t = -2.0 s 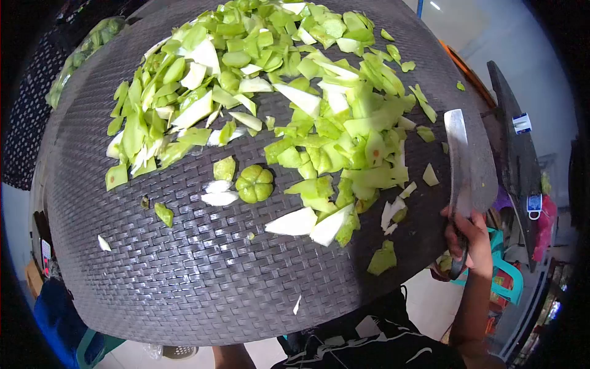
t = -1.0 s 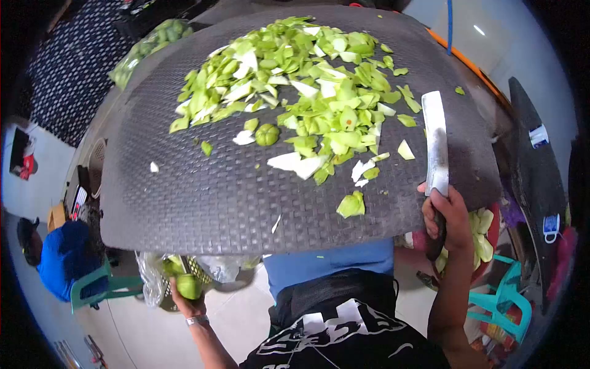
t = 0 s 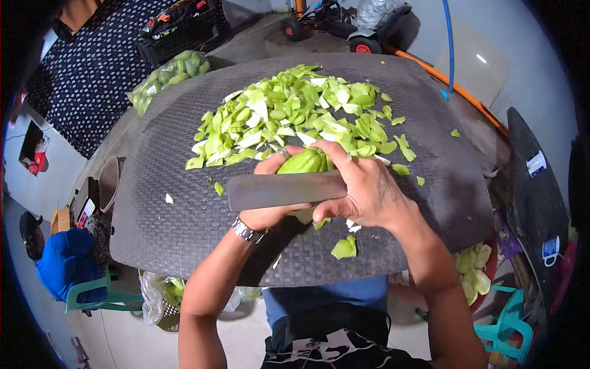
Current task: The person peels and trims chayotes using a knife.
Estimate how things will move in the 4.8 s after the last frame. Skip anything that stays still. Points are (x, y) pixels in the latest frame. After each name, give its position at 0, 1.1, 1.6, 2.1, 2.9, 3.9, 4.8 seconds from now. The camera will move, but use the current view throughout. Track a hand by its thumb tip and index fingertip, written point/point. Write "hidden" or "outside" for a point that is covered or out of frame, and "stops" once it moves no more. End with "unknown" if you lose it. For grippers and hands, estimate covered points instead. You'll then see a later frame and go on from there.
large steel knife with dark handle: (309, 188) (326, 140) (296, 196) (289, 186) (287, 207) (335, 146) (297, 205)
green chayote: (303, 166) (290, 163) (296, 169) (305, 185) (297, 186) (302, 178) (302, 183)
left hand: (320, 203)/(306, 160) (277, 157)/(296, 152) (272, 150)/(308, 150) (284, 167)/(311, 174) (278, 161)/(301, 168) (298, 191)/(306, 160) (318, 215)/(301, 171)
right hand: (310, 223)/(322, 141) (317, 180)/(331, 167) (294, 224)/(321, 143) (295, 207)/(320, 152) (292, 226)/(310, 162) (351, 143)/(359, 138) (304, 219)/(324, 167)

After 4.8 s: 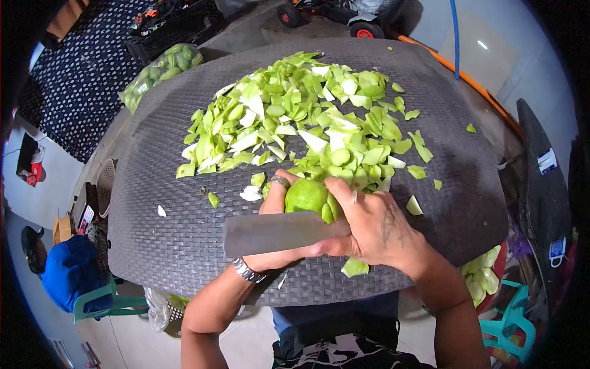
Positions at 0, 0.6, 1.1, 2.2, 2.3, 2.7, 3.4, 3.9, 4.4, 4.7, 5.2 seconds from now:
large steel knife with dark handle: (302, 230) (333, 161) (339, 156) (294, 231) (294, 231) (295, 219) (311, 177) (288, 234) (285, 227) (287, 229) (308, 176)
green chayote: (307, 200) (292, 192) (315, 197) (302, 195) (301, 195) (305, 193) (294, 204) (298, 195) (293, 195) (294, 198) (308, 222)
left hand: (328, 241)/(305, 184) (263, 167)/(299, 164) (286, 182)/(322, 174) (270, 174)/(314, 174) (270, 176)/(312, 177) (285, 187)/(304, 180) (267, 177)/(301, 172) (264, 181)/(301, 175) (269, 181)/(294, 171) (278, 186)/(299, 172) (281, 202)/(307, 182)
right hand: (311, 248)/(333, 180) (353, 163)/(358, 163) (358, 157)/(354, 169) (298, 257)/(320, 166) (298, 257)/(320, 166) (302, 248)/(324, 168) (323, 198)/(350, 154) (291, 258)/(310, 165) (295, 251)/(304, 174) (301, 252)/(306, 171) (330, 199)/(328, 172)

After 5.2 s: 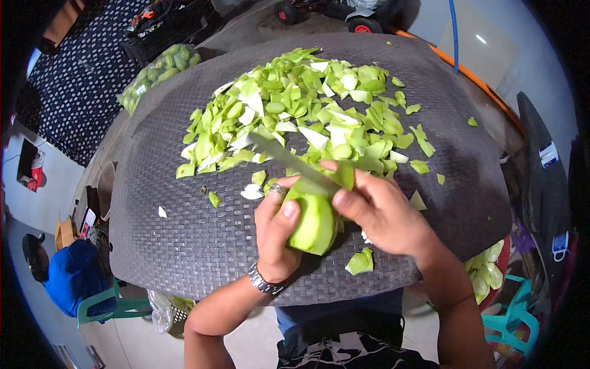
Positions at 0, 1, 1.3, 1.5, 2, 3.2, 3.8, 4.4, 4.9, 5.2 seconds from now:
large steel knife with dark handle: (309, 173) (284, 236) (286, 228) (286, 241) (296, 192) (283, 244) (290, 211) (320, 163) (292, 216) (287, 242)
green chayote: (311, 220) (292, 198) (299, 198) (299, 203) (311, 235) (298, 205) (300, 242) (283, 191) (297, 190) (295, 196)
left hand: (282, 200)/(308, 179) (260, 179)/(299, 174) (269, 179)/(304, 170) (269, 181)/(307, 174) (285, 202)/(310, 181) (273, 183)/(310, 178) (275, 212)/(304, 185) (252, 165)/(293, 162) (271, 176)/(306, 171) (265, 168)/(302, 162)
right hand: (332, 196)/(330, 168) (293, 262)/(302, 174) (300, 256)/(310, 170) (302, 265)/(309, 169) (316, 224)/(323, 166) (298, 263)/(307, 167) (312, 240)/(314, 173) (337, 180)/(351, 151) (305, 242)/(311, 172) (300, 260)/(306, 174)

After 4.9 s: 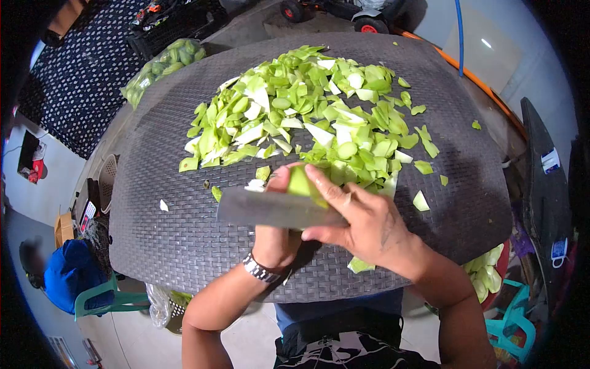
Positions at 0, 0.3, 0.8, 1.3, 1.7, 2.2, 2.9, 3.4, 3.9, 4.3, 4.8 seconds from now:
large steel knife with dark handle: (297, 212) (292, 238) (291, 231) (310, 176) (343, 153) (342, 161) (301, 207) (345, 143) (302, 211) (295, 239) (291, 230)
green chayote: (302, 186) (300, 192) (301, 194) (305, 211) (295, 191) (300, 201) (306, 193) (299, 192) (294, 182) (300, 191) (299, 191)
left hand: (277, 171)/(312, 168) (271, 163)/(308, 158) (271, 168)/(296, 165) (277, 168)/(308, 168) (273, 165)/(305, 166) (272, 163)/(307, 168) (282, 177)/(299, 173) (281, 168)/(313, 168) (254, 160)/(296, 159) (272, 157)/(315, 161) (274, 168)/(301, 167)
right hand: (310, 238)/(317, 168) (304, 257)/(313, 170) (303, 254)/(312, 173) (339, 181)/(341, 144) (375, 147)/(378, 142) (365, 151)/(374, 145) (317, 232)/(315, 174) (365, 146)/(382, 179) (316, 232)/(336, 177) (305, 261)/(314, 175) (305, 253)/(307, 178)

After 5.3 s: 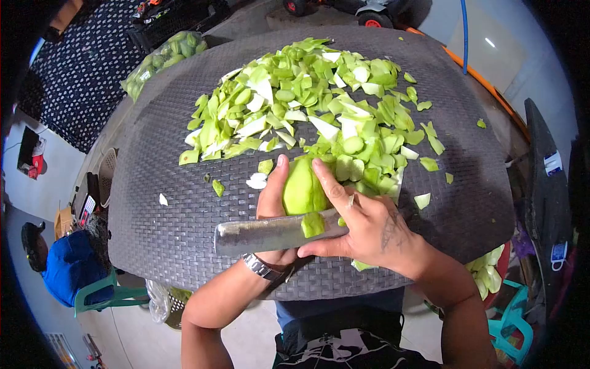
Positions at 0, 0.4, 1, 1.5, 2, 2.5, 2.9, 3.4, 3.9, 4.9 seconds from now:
large steel knife with dark handle: (293, 232) (297, 222) (296, 224) (310, 173) (336, 148) (293, 230) (295, 225) (300, 211) (303, 209) (296, 227)
green chayote: (304, 188) (311, 189) (306, 191) (318, 222) (298, 188) (303, 182) (304, 182) (304, 179) (312, 183) (307, 189)
left hand: (278, 159)/(325, 161) (279, 167)/(317, 166) (284, 166)/(316, 167) (289, 183)/(314, 173) (274, 158)/(308, 160) (277, 165)/(319, 159) (282, 163)/(323, 161) (288, 161)/(318, 162) (280, 164)/(324, 167) (286, 161)/(323, 167)
right hand: (306, 254)/(321, 160) (312, 253)/(329, 157) (313, 249)/(325, 160) (329, 207)/(343, 166) (353, 171)/(372, 133) (303, 254)/(326, 159) (304, 248)/(325, 158) (312, 241)/(323, 159) (321, 239)/(339, 147) (312, 250)/(330, 154)

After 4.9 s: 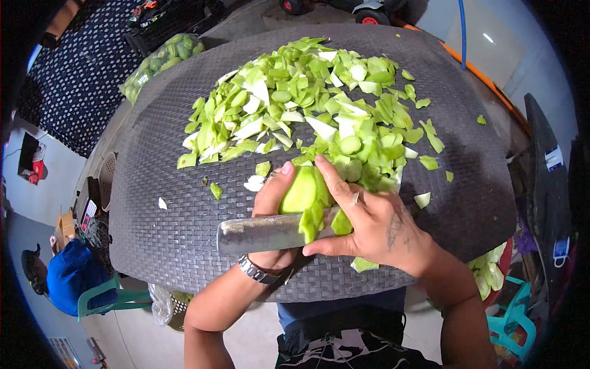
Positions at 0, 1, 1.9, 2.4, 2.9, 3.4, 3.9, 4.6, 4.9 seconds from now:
large steel knife with dark handle: (292, 231) (332, 148) (298, 223) (299, 216) (325, 157) (297, 219) (292, 220) (293, 209) (318, 155)
green chayote: (303, 192) (307, 201) (308, 188) (310, 193) (312, 211) (308, 183) (304, 185) (307, 185) (315, 209)
left hand: (282, 163)/(319, 169) (275, 171)/(311, 166) (284, 162)/(326, 167) (280, 175)/(309, 165) (275, 181)/(324, 168) (270, 161)/(323, 164) (275, 165)/(323, 166) (274, 177)/(307, 170) (257, 183)/(322, 174)
right hand: (310, 253)/(325, 156) (354, 166)/(350, 175) (311, 250)/(327, 165) (322, 248)/(325, 159) (345, 182)/(334, 185) (310, 249)/(335, 162) (304, 248)/(325, 159) (319, 237)/(330, 155) (343, 186)/(333, 174)

